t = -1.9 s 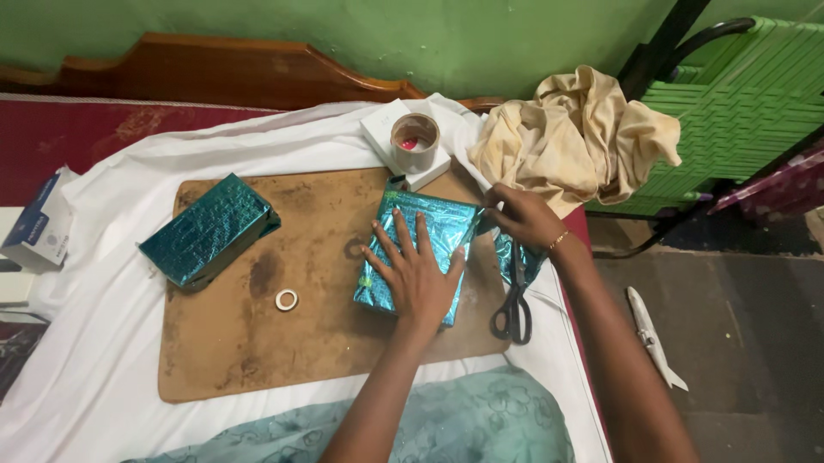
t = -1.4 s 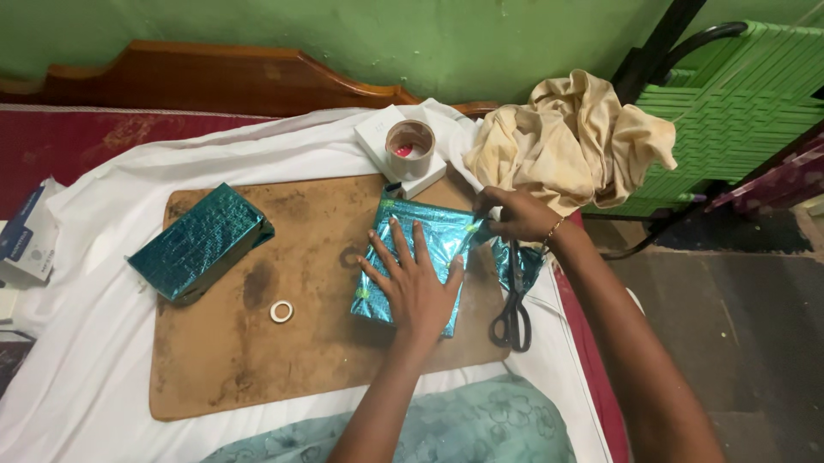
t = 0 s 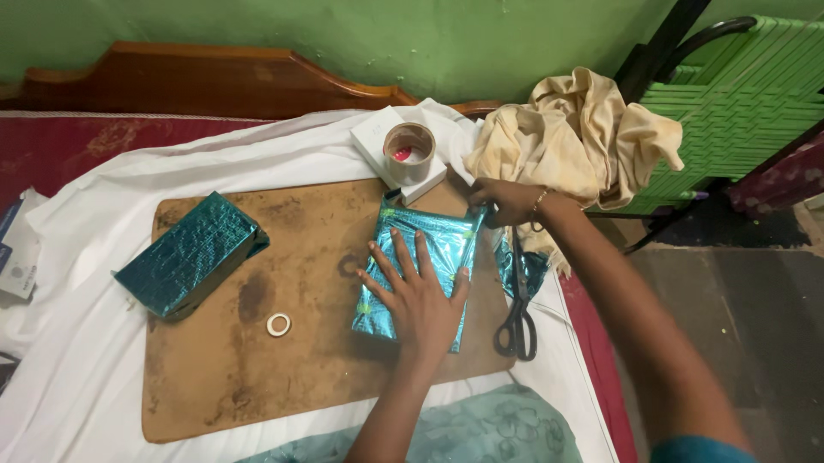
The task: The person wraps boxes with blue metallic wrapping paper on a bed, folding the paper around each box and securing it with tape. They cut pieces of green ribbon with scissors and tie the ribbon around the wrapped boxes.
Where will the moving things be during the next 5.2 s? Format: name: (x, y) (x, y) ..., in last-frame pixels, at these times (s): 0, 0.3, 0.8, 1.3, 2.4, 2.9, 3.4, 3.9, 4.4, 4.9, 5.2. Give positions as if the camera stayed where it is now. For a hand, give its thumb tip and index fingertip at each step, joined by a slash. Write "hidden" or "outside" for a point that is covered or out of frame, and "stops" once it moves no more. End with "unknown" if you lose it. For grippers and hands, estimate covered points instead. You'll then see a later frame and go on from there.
left hand: (461, 270)/(413, 233) (462, 270)/(414, 234) (462, 270)/(414, 233) (461, 269)/(413, 231) (458, 267)/(424, 225) (460, 268)/(422, 228) (454, 259)/(410, 227) (458, 271)/(420, 226) (396, 245)/(349, 223) (412, 276)/(384, 239) (392, 257)/(357, 239)
right hand: (489, 224)/(474, 215) (498, 169)/(496, 158) (480, 212)/(472, 211) (470, 208)/(467, 206) (479, 257)/(456, 231) (490, 243)/(458, 226) (474, 252)/(463, 239) (467, 260)/(458, 237) (507, 278)/(474, 256) (508, 283)/(485, 250) (489, 269)/(483, 254)

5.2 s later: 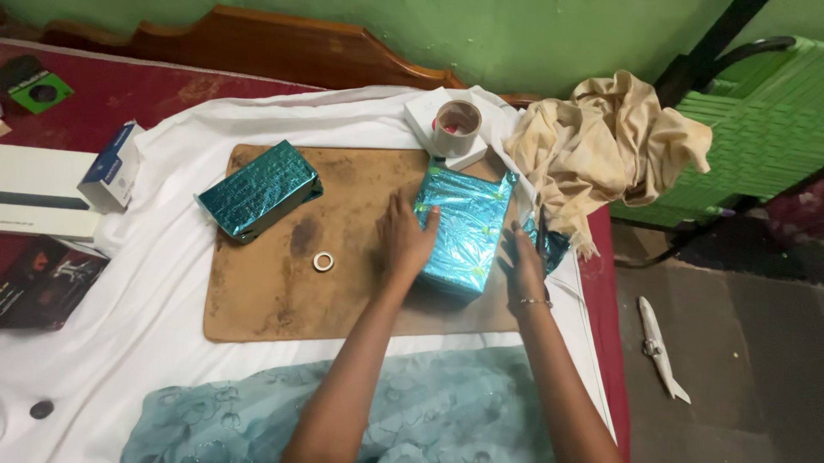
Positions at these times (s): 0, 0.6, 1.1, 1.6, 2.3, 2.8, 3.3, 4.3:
left hand: (436, 210)/(406, 192) (482, 233)/(481, 229) (477, 239)/(476, 237) (481, 234)/(483, 226) (484, 223)/(485, 217) (484, 230)/(484, 223) (484, 237)/(485, 231) (473, 261)/(479, 239)
right hand: (519, 235)/(514, 224) (497, 244)/(508, 220) (495, 247)/(498, 229) (494, 251)/(501, 228) (491, 252)/(499, 228) (493, 251)/(501, 230) (493, 253)/(500, 231) (488, 260)/(490, 234)

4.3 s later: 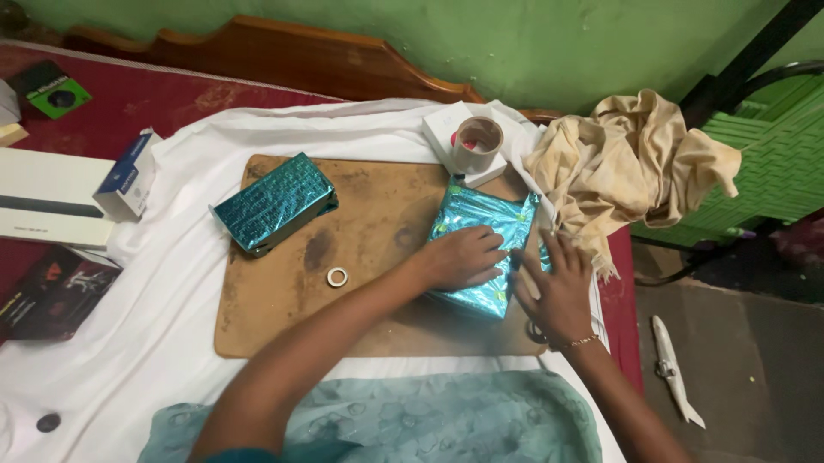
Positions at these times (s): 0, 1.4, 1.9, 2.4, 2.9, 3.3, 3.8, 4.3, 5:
large box wrapped in blue metallic paper: (479, 250) (397, 220) (397, 213) (398, 211) (397, 209) (397, 202) stops
left hand: (496, 278)/(502, 255) (326, 205)/(336, 213) (332, 199)/(354, 186) (352, 247)/(338, 207) (400, 239)/(387, 227) (400, 219)/(401, 209) (369, 232)/(365, 219) (377, 247)/(371, 226) (388, 220)/(383, 218)
right hand: (511, 277)/(514, 250) (457, 217)/(471, 199) (455, 220)/(435, 208) (448, 234)/(453, 196) (415, 240)/(414, 230) (415, 234)/(414, 218) (415, 220)/(412, 211) (418, 224)/(414, 215) (406, 208)/(407, 204)

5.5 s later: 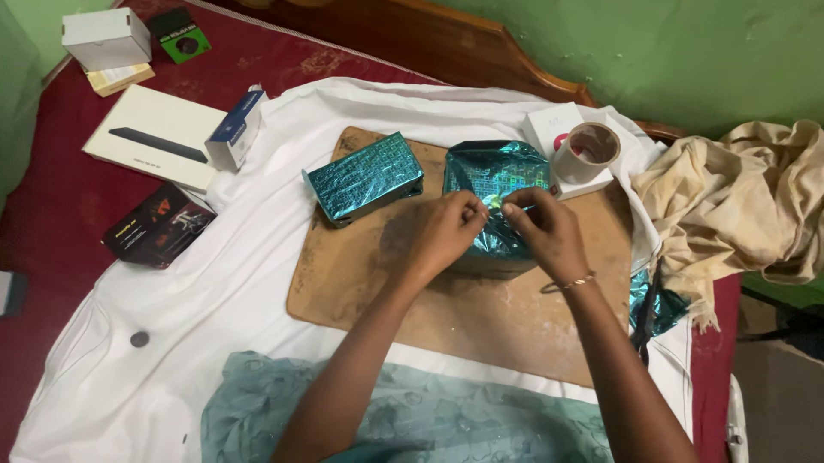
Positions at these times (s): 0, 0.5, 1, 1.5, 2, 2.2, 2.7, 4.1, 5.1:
left hand: (485, 214)/(480, 212) (517, 209)/(500, 211) (515, 203)/(496, 215) (508, 212)/(497, 211) (500, 212)/(487, 214) (500, 209)/(487, 212) (500, 209)/(493, 208) (489, 227)/(506, 188) (419, 215)/(417, 196)
right hand: (506, 213)/(510, 209) (529, 228)/(530, 210) (515, 240)/(517, 204) (511, 234)/(512, 207) (508, 234)/(509, 206) (509, 232)/(509, 206) (511, 229)/(510, 204) (562, 229)/(558, 214) (652, 357)/(648, 354)

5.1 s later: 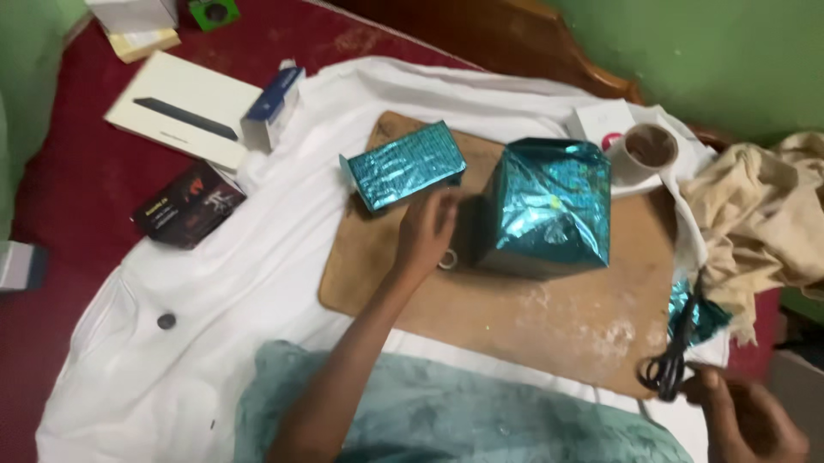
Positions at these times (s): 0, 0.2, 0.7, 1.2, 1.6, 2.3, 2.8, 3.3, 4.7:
small roll of green ribbon tape: (447, 258) (445, 257) (473, 233) (622, 310) (679, 366) (737, 414) (697, 381) (680, 383) (612, 331)
left hand: (457, 205)/(457, 185) (450, 269)/(448, 241) (476, 252)/(457, 205) (574, 315)/(562, 234) (614, 359)/(592, 254) (658, 367)/(640, 283) (624, 338)/(618, 278) (624, 332)/(612, 283) (584, 322)/(580, 282)
right hand: (697, 368)/(691, 364) (625, 297)/(619, 287) (593, 290)/(586, 283) (602, 307)/(613, 271) (649, 329)/(660, 308) (692, 347)/(714, 346) (666, 329)/(673, 311) (655, 338)/(661, 322) (612, 321)/(610, 308)

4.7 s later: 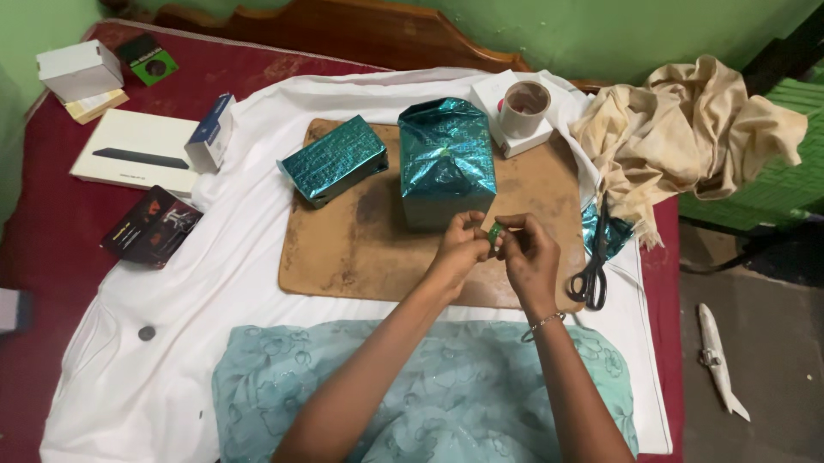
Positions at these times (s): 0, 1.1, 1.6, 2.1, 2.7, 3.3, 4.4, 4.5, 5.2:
small roll of green ribbon tape: (494, 233) (527, 238) (542, 243) (550, 259) (566, 246) (563, 223) (560, 139) (559, 138) (566, 141)
black scissors: (596, 265) (596, 265) (596, 265) (596, 265) (609, 252) (606, 258) (600, 231) stops
left hand: (491, 244)/(485, 214) (517, 236)/(516, 229) (530, 240)/(525, 230) (535, 254)/(533, 249) (552, 241)/(555, 244) (547, 217)/(554, 220) (543, 142)/(549, 142) stops
right hand: (504, 233)/(500, 222) (532, 231)/(527, 222) (547, 237)/(541, 229) (559, 253)/(546, 254) (584, 267)/(595, 274) (581, 282)/(599, 285) (619, 270)/(583, 282) stops

